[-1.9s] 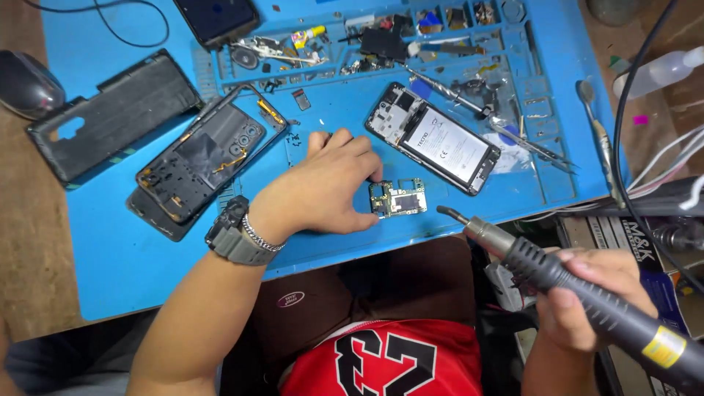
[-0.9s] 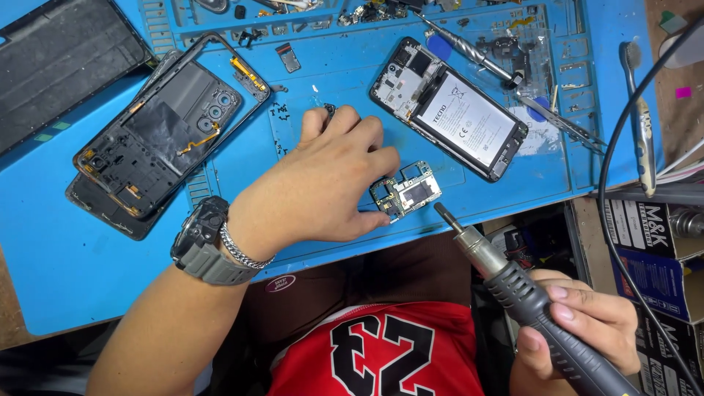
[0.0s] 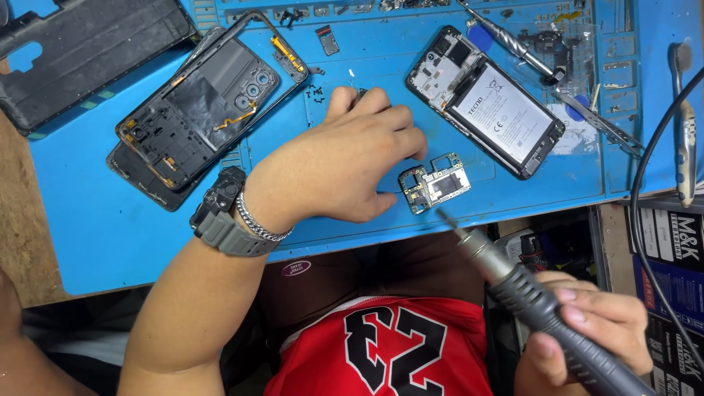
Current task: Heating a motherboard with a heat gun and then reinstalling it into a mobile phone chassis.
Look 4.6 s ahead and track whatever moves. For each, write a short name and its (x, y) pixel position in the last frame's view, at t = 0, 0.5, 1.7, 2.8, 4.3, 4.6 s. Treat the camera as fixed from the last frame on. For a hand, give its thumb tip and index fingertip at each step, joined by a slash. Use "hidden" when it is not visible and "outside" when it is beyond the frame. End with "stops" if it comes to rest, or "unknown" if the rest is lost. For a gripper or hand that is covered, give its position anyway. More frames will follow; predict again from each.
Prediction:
black hot air gun: (547, 314) (524, 315) (536, 277) (565, 297) (602, 260) (595, 293)
left hand: (392, 200)/(415, 164) (377, 167)/(413, 162) (374, 147)/(409, 142) (374, 146)/(404, 145) (390, 162)/(407, 155) (388, 161)/(406, 155)
right hand: (544, 336)/(564, 318) (520, 333)/(545, 312) (520, 288)/(551, 265) (554, 316)/(580, 290) (579, 261)/(608, 244) (591, 302)/(615, 290)

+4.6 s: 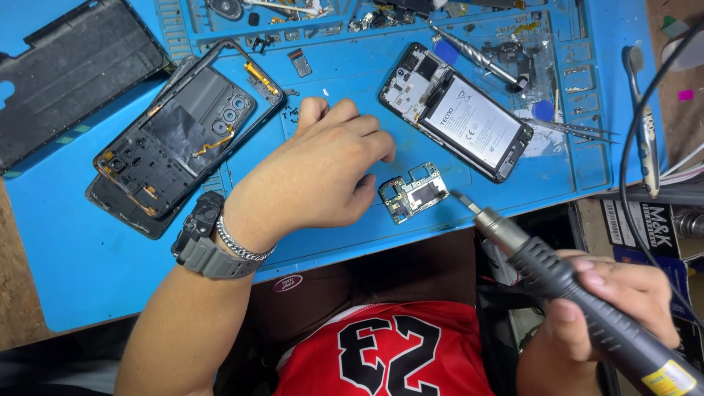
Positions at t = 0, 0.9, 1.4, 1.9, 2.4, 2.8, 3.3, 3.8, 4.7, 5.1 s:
black hot air gun: (569, 288) (514, 288) (508, 280) (519, 297) (531, 280) (527, 276) (521, 267) (518, 270) (529, 273) (531, 273)
right hand: (566, 298)/(587, 284) (503, 299)/(528, 269) (499, 289)/(523, 257) (513, 310)/(536, 280) (519, 290)/(546, 263) (518, 284)/(544, 255) (509, 275)/(535, 248) (500, 278)/(526, 249) (511, 281)/(538, 252) (516, 278)/(542, 251)

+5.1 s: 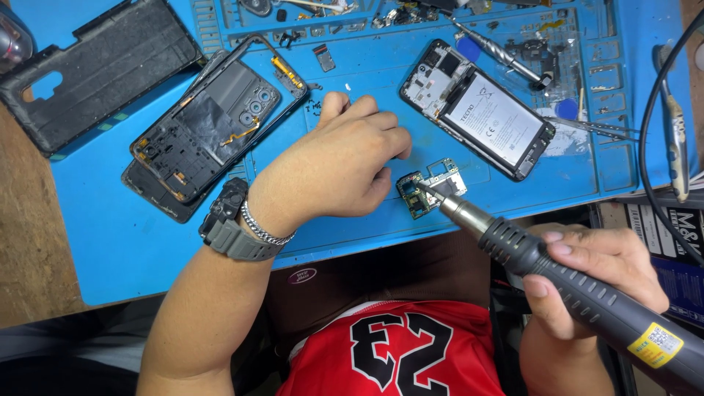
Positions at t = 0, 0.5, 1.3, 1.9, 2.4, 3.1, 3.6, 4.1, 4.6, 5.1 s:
black hot air gun: (547, 272) (540, 286) (540, 322) (505, 326) (523, 322) (545, 309) (569, 292) (538, 295) (561, 291) (547, 293)
left hand: (378, 168)/(394, 165) (377, 168)/(390, 167) (396, 188)/(399, 182) (391, 187)/(397, 182) (408, 196)/(402, 178) (419, 223)/(398, 179) (396, 198)/(416, 166) (402, 203)/(420, 163) stops
right hand: (532, 276)/(559, 250) (529, 295)/(553, 266) (529, 335)/(558, 313) (492, 341)/(529, 330) (504, 330)/(540, 323) (531, 316)/(567, 307) (559, 301)/(582, 284) (526, 306)/(553, 282) (551, 298)/(576, 284) (540, 306)/(566, 283)

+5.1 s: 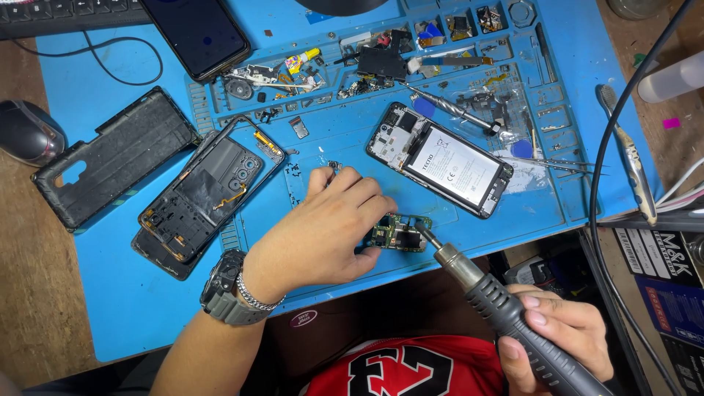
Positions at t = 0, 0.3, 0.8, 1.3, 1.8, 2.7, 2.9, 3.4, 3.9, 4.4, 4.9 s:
black hot air gun: (515, 328) (503, 332) (522, 335) (506, 335) (489, 349) (496, 324) (494, 315) (534, 329) (552, 339) (499, 337) (502, 322)
left hand: (376, 246)/(389, 215) (375, 245)/(390, 216) (377, 247)/(390, 219) (373, 237)/(388, 205) (368, 237)/(384, 201) (370, 242)/(383, 209) (369, 244)/(382, 210) (379, 242)/(379, 219) (369, 223)/(354, 228) (356, 207)/(358, 209) (353, 201)/(356, 204)
right hand: (509, 341)/(531, 317) (495, 344)/(519, 321) (514, 347)/(539, 328) (495, 345)/(521, 327) (478, 361)/(501, 340) (485, 335)/(509, 315) (480, 321)/(505, 302) (535, 339)/(548, 321) (556, 350)/(571, 334) (488, 346)/(513, 329) (496, 333)/(519, 313)

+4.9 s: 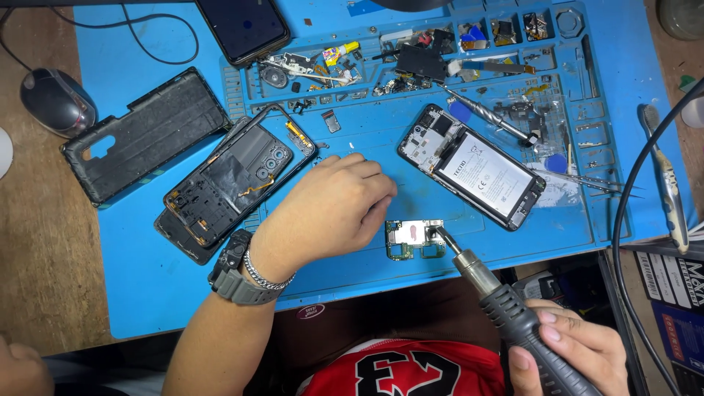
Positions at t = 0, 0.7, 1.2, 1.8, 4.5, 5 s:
black hot air gun: (526, 337) (490, 311) (496, 346) (513, 348) hidden hidden
small phone motherboard: (415, 240) (415, 240) (415, 240) (415, 240) hidden (405, 206)
left hand: (383, 200)/(384, 204) (377, 189)/(376, 188) stops
right hand: (518, 347)/(544, 330) (477, 310)/(499, 298) (487, 350)/(511, 328) (502, 350)/(524, 333) unknown

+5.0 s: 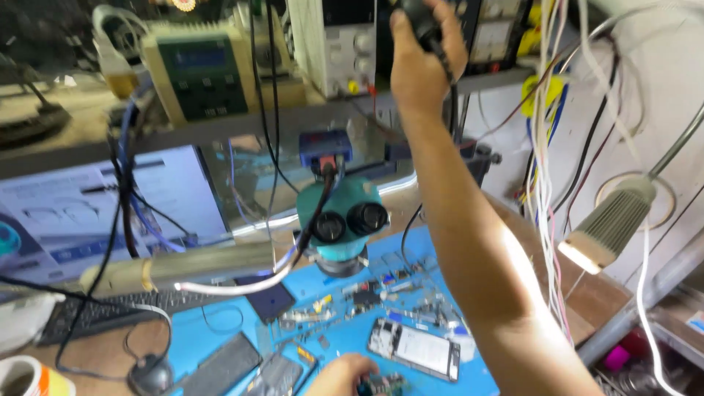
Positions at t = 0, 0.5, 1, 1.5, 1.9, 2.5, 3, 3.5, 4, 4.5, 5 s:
small phone motherboard: (383, 385) (369, 365) (358, 343) (361, 343) (361, 343) (363, 351) (364, 354) (360, 351) (365, 352) stops
phone chassis with white battery: (414, 350) (414, 350) (402, 353) (406, 354) (404, 355) outside outside stops
clear plastic bag with small black parts: (421, 317) (421, 317) (421, 317) (421, 317) (421, 317) (421, 317) (421, 317) (422, 276) stops
metal tweezers: (472, 340) (472, 340) (472, 340) (472, 340) (472, 340) (472, 340) (472, 340) (472, 340) (459, 328) (445, 307) hidden
left hand: (381, 395)/(377, 375) (363, 382)/(356, 360) (350, 356)/(345, 347) (350, 358)/(346, 350) (351, 358)/(348, 350) (346, 362)/(351, 353) (346, 370)/(351, 359) (344, 362)/(349, 354) (348, 365)/(355, 357) stops
right hand: (402, 17)/(417, 9) (404, 276)/(394, 263) (412, 378)/(408, 340) (413, 378)/(417, 335) (412, 381)/(415, 337) outside/(405, 377) (425, 363)/(416, 333) (436, 274)/(434, 275) (469, 352)/(462, 343) (431, 350)/(424, 346) (433, 318)/(429, 318)

